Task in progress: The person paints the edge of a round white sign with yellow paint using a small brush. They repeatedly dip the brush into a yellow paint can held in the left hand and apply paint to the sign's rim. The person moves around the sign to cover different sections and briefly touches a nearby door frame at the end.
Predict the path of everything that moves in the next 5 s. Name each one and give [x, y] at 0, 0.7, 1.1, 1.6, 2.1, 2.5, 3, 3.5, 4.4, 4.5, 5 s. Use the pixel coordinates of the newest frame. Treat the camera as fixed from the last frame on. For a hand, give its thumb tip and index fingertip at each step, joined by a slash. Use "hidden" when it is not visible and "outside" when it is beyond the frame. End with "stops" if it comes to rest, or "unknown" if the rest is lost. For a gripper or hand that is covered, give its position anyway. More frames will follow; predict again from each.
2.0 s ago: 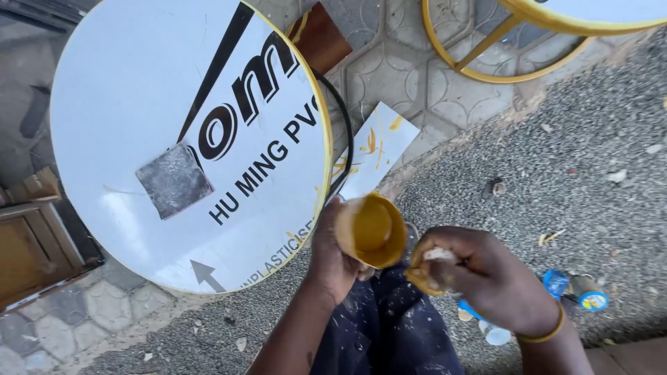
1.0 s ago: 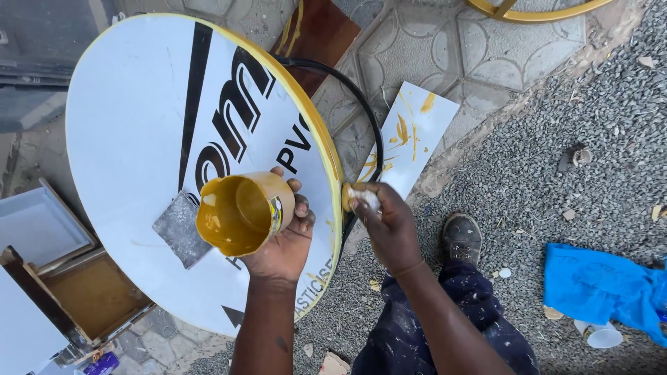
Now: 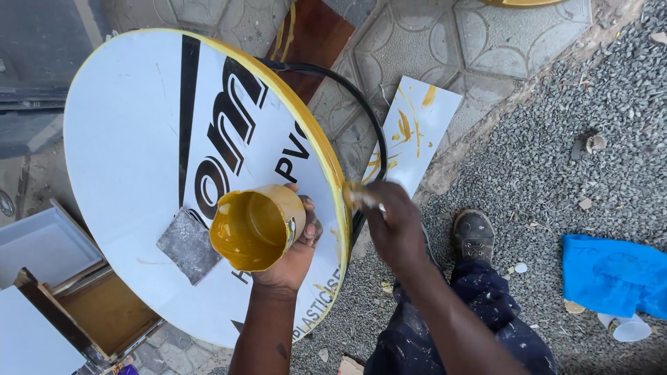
small tan cup of yellow paint: [256, 227] [255, 219] stops
small paint-soaked dabber brush with white grip: [360, 196] [376, 238] [357, 207] [357, 218] [342, 157] [336, 138] [352, 215] [360, 260] [356, 171] [369, 208] [364, 226]
left hand: [244, 248]/[289, 188] [238, 226]/[292, 186] [239, 222]/[292, 184] [235, 222]/[289, 179] [238, 227]/[295, 183] [236, 227]/[295, 182] [236, 221]/[294, 182] [248, 203]/[287, 181] [236, 216]/[292, 181] [237, 226]/[292, 181] [241, 216]/[294, 182]
right hand: [359, 202]/[353, 192] [375, 244]/[373, 231] [349, 209]/[353, 192] [350, 223]/[355, 207] [343, 162]/[336, 147] [332, 145]/[320, 134] [349, 220]/[344, 216] [353, 268]/[351, 255] [360, 156]/[352, 163] [377, 193]/[364, 204] [367, 216]/[358, 222]

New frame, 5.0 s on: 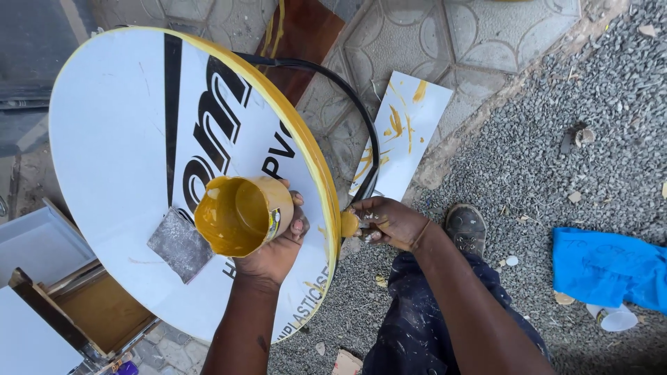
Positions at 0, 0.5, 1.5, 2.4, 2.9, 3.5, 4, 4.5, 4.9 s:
small tan cup of yellow paint: [243, 216] [247, 211] [247, 207] [243, 208] [238, 216] [241, 210] [247, 208] [262, 201] [253, 204]
small paint-soaked dabber brush with white grip: [352, 223] [327, 131] [348, 226] [224, 224] [236, 220] [285, 176] [255, 220] [366, 173] [358, 216]
left hand: [226, 217]/[279, 182] [227, 209]/[282, 179] [215, 193]/[279, 177] [202, 195]/[244, 193] [191, 204]/[240, 188] [191, 207]/[243, 183] [198, 202]/[250, 182] [214, 189]/[259, 186] [212, 183]/[263, 173]
right hand: [355, 213]/[346, 219] [330, 117]/[319, 131] [338, 227]/[338, 225] [236, 215]/[227, 217] [243, 218]/[234, 212] [283, 154]/[276, 140] [242, 202]/[239, 198] [366, 172]/[366, 158] [354, 225]/[358, 202]

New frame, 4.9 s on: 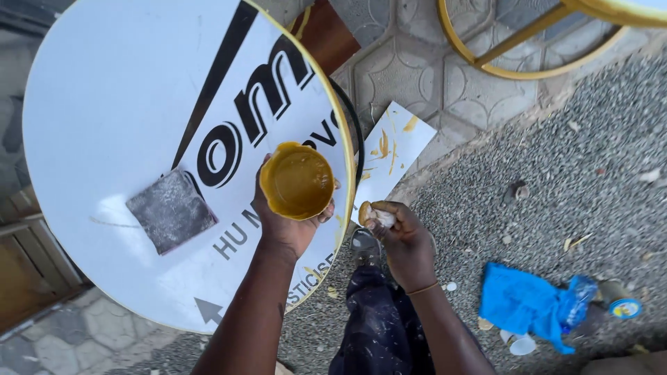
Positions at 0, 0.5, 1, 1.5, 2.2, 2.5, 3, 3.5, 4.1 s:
small paint-soaked dabber brush with white grip: [374, 216] [369, 156] [367, 209] [346, 59] [378, 189] [362, 208] [365, 210] [364, 143] [345, 270]
left hand: [267, 153]/[310, 156] [274, 165]/[322, 164] [262, 173]/[318, 164] [264, 170]/[314, 165] [269, 159]/[317, 160] [271, 161]/[320, 162] [269, 160]/[322, 157] [269, 159]/[322, 156] [277, 163]/[315, 166]
right hand: [370, 223]/[375, 204] [364, 157]/[361, 152] [365, 210]/[364, 202] [339, 54]/[343, 55] [371, 186]/[375, 179] [354, 216]/[361, 200] [355, 215]/[352, 200] [361, 141]/[365, 136] [337, 268]/[345, 278]

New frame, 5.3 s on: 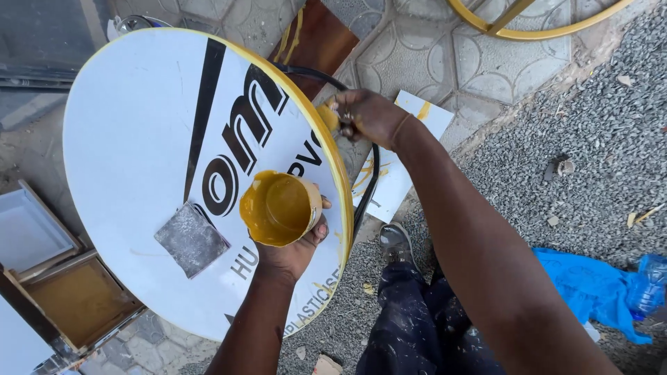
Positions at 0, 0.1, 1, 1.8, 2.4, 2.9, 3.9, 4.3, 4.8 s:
small tan cup of yellow paint: [280, 208] [279, 208] [285, 211] [364, 341] [369, 346] [376, 347] [409, 312] [427, 307] [443, 291]
small paint-soaked dabber brush with white grip: [331, 116] [344, 139] [362, 294] [354, 368] outside [389, 359] [457, 358] [468, 331] [476, 346]
left hand: [255, 192]/[310, 180] [253, 191]/[308, 180] [247, 199]/[296, 198] [323, 307]/[368, 311] [329, 317]/[368, 315] [341, 316]/[379, 324] [376, 282]/[406, 293] [392, 279]/[421, 283] [409, 262]/[434, 268]
right hand: [337, 106]/[333, 114] [347, 129]/[343, 137] [362, 297]/[363, 283] outside/[356, 362] outside [387, 374]/[386, 347] [470, 346]/[449, 340] [495, 321]/[466, 324] [466, 356]/[467, 337]

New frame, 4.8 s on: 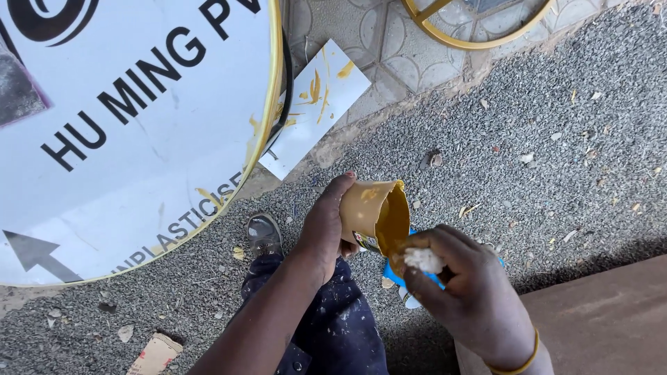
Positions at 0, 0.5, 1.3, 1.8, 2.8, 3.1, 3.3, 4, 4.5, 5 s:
small tan cup of yellow paint: [374, 215] [381, 209] [277, 244] [260, 260] [222, 298] [189, 310] [181, 313] [193, 290] stops
small paint-soaked dabber brush with white grip: [413, 259] [425, 238] [293, 129] [292, 134] [262, 193] [222, 241] [260, 195] [209, 223] [236, 215] [256, 214]
left hand: [348, 176]/[365, 194] [354, 167]/[371, 185] [260, 218]/[301, 226] [241, 239]/[287, 235] [205, 284]/[245, 274] [174, 300]/[215, 287] [165, 304]/[207, 289] [178, 279]/[215, 271] stops
right hand: [403, 268]/[402, 252] [444, 223]/[424, 233] [290, 126]/[296, 129] [303, 125]/[297, 132] [259, 193]/[262, 200] [217, 242]/[220, 240] [255, 193]/[259, 197] [205, 232]/[203, 229] [245, 219]/[236, 215] [244, 211]/[250, 215]

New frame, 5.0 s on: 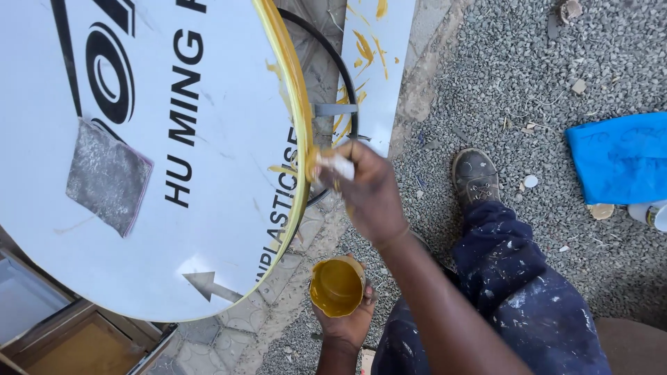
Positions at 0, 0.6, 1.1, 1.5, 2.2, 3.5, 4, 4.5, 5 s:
small tan cup of yellow paint: [338, 286] [344, 287] [319, 295] [307, 310] [285, 355] [410, 306] [415, 314] [438, 316] [438, 327]
small paint-soaked dabber brush with white grip: [327, 165] [324, 174] [309, 231] [324, 138] [321, 182] [418, 322] [458, 315] [501, 334] outside
left hand: [318, 277]/[351, 257] [324, 276]/[357, 260] [307, 282]/[339, 267] [288, 311]/[320, 282] outside/[300, 319] [359, 302]/[394, 281] [357, 307]/[401, 282] [383, 292]/[423, 306] [378, 298]/[419, 321]
right hand: [314, 167]/[322, 169] [312, 178]/[320, 182] [301, 237]/[304, 236] [319, 146]/[317, 130] [333, 181]/[318, 177] [419, 334]/[411, 314] [501, 314]/[455, 301] [494, 301]/[481, 307] [484, 352]/[477, 360]

